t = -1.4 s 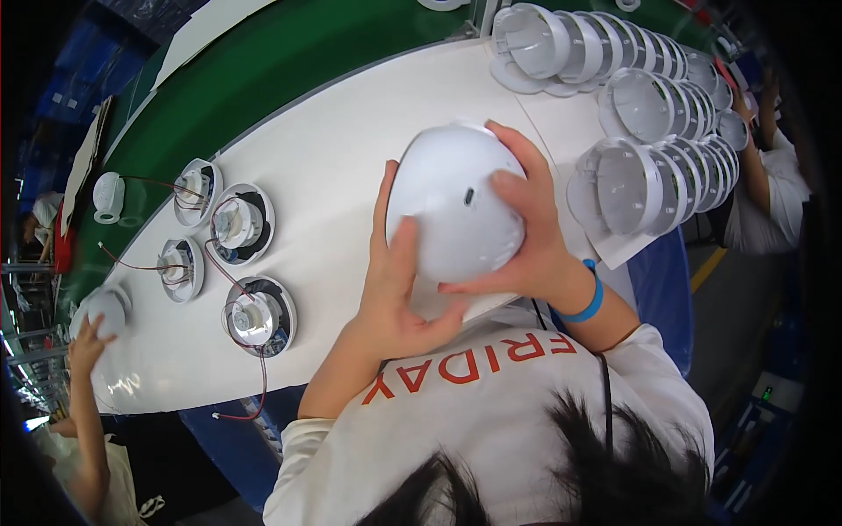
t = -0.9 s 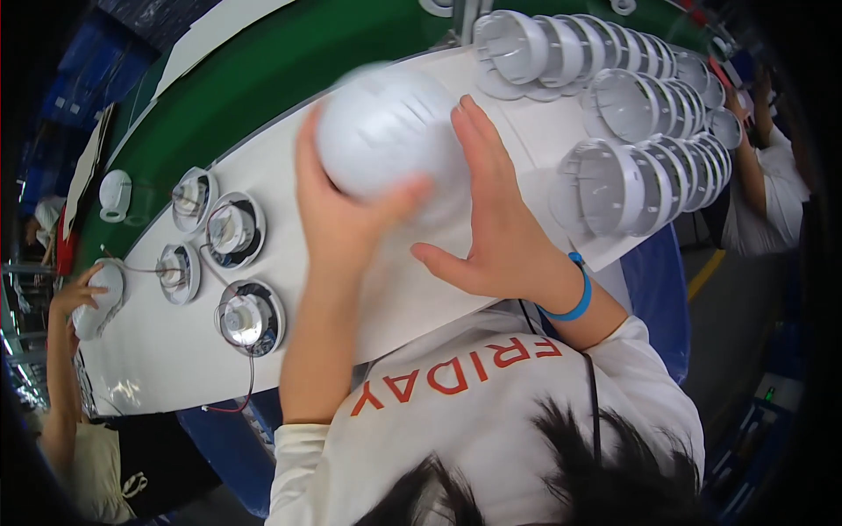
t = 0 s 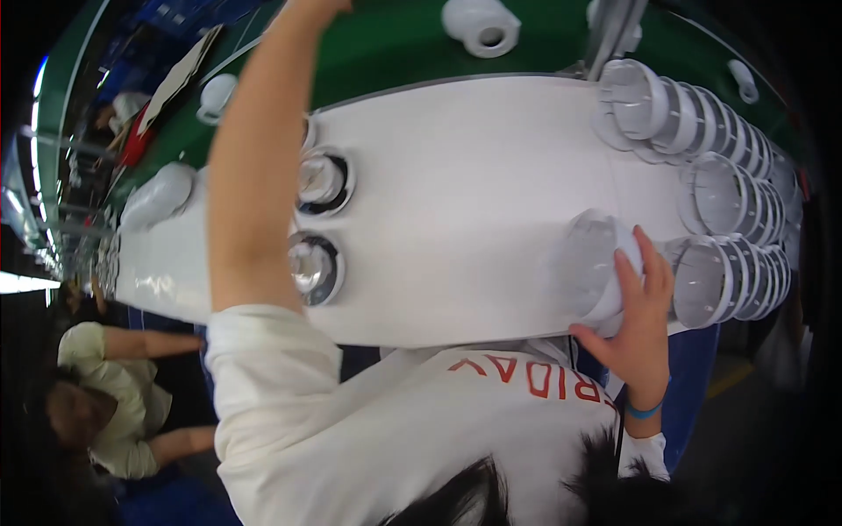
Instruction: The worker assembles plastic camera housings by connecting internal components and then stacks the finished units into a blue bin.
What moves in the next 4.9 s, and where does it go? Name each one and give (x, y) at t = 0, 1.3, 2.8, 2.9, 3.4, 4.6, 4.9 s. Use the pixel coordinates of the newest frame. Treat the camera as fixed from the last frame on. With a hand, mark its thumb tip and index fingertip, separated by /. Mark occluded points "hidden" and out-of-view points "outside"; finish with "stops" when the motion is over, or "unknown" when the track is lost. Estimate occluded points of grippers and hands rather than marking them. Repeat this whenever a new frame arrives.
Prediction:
white dome rear shell: (595, 270) (370, 319) (363, 329) (365, 329) (362, 332) (357, 329) (378, 310)
left hand: outside (294, 329)/(287, 320) (350, 300)/(340, 299) (353, 301)/(342, 298) (349, 299)/(336, 298) (355, 298)/(349, 295) (270, 273)/(256, 256)
right hand: (590, 324)/(620, 250) (412, 333)/(385, 248) (385, 365)/(384, 250) (387, 363)/(387, 250) (401, 370)/(381, 250) (395, 367)/(384, 253) (410, 328)/(412, 236)

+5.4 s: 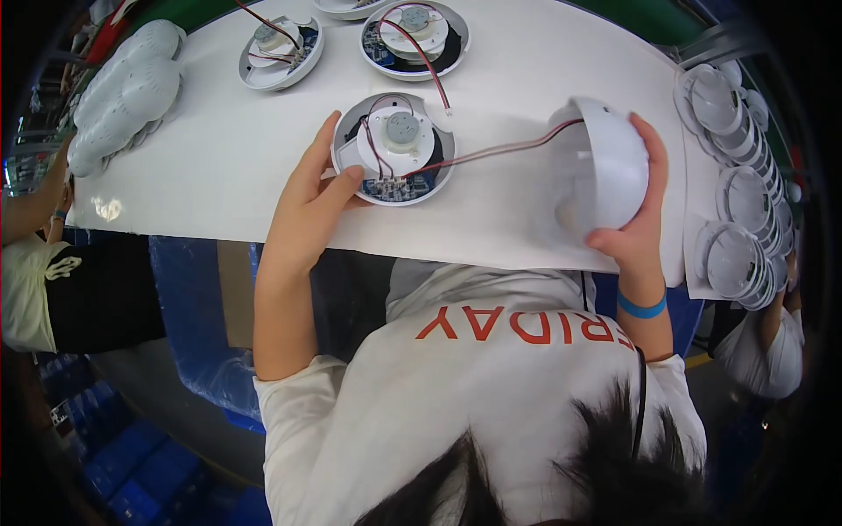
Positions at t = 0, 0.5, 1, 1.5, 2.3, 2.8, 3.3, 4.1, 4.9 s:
white dome rear shell: (599, 171) (632, 166) (632, 166) (632, 166) (632, 166) (632, 166) (632, 166) (632, 166) (601, 209)
camera front module with motor and wires: (393, 149) (456, 136) (485, 157) (493, 145) (486, 143) (492, 130) (499, 125) (476, 132) (440, 120)
left hand: (361, 174)/(343, 124) (433, 187)/(424, 130) (464, 182)/(447, 130) (459, 155)/(450, 109) (454, 147)/(458, 113) (453, 135)/(444, 88) (464, 136)/(455, 86) (479, 184)/(461, 104) (447, 174)/(428, 107)
right hand: (587, 240)/(626, 120) (562, 284)/(571, 264) (516, 207)/(521, 196) (527, 195)/(535, 189) (521, 250)/(520, 202) (526, 242)/(507, 195) (542, 228)/(523, 192) (552, 276)/(537, 229) (596, 278)/(634, 139)

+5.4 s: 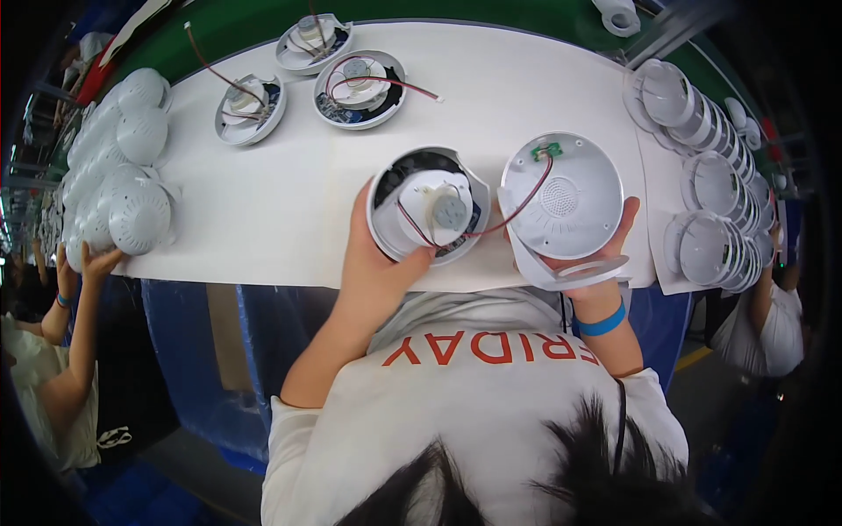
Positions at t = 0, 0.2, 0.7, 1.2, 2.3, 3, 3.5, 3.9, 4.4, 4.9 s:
white dome rear shell: (562, 204) (573, 215) (574, 208) (560, 214) (565, 216) (556, 216) (556, 221) (555, 231) (556, 235) (557, 215)
camera front module with motor and wires: (428, 206) (449, 204) (483, 185) (486, 186) (472, 173) (488, 183) (492, 193) (498, 199) (496, 203) (497, 192)
left hand: (424, 249)/(390, 174) (443, 246)/(404, 168) (468, 230)/(442, 152) (483, 226)/(453, 154) (458, 218)/(430, 142) (493, 228)/(460, 160) (504, 244)/(470, 171) (502, 243)/(469, 172) (501, 250)/(476, 177) (518, 313)/(501, 177)
right hand: (640, 202)/(562, 167) (643, 228)/(582, 177) (524, 292)/(594, 158) (497, 286)/(608, 186) (522, 289)/(589, 174) (489, 287)/(602, 198) (496, 274)/(601, 225) (518, 266)/(597, 222) (531, 275)/(592, 211) (501, 278)/(605, 207)

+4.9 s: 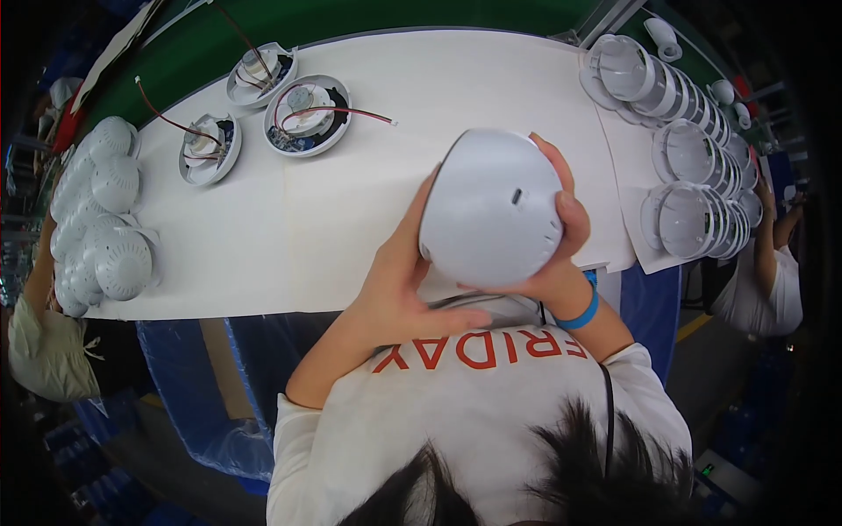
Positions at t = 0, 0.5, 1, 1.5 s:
white dome rear shell: (503, 213) (478, 136) outside outside
camera front module with motor and wires: (442, 197) (447, 166) outside outside
white dome rear shell: (678, 220) (678, 220) (702, 208) (653, 208)
left hand: (481, 316)/(447, 181) (430, 116)/(455, 116) outside outside
right hand: (462, 282)/(553, 197) (500, 197)/(503, 91) (698, 229)/(731, 199) (668, 240)/(696, 204)

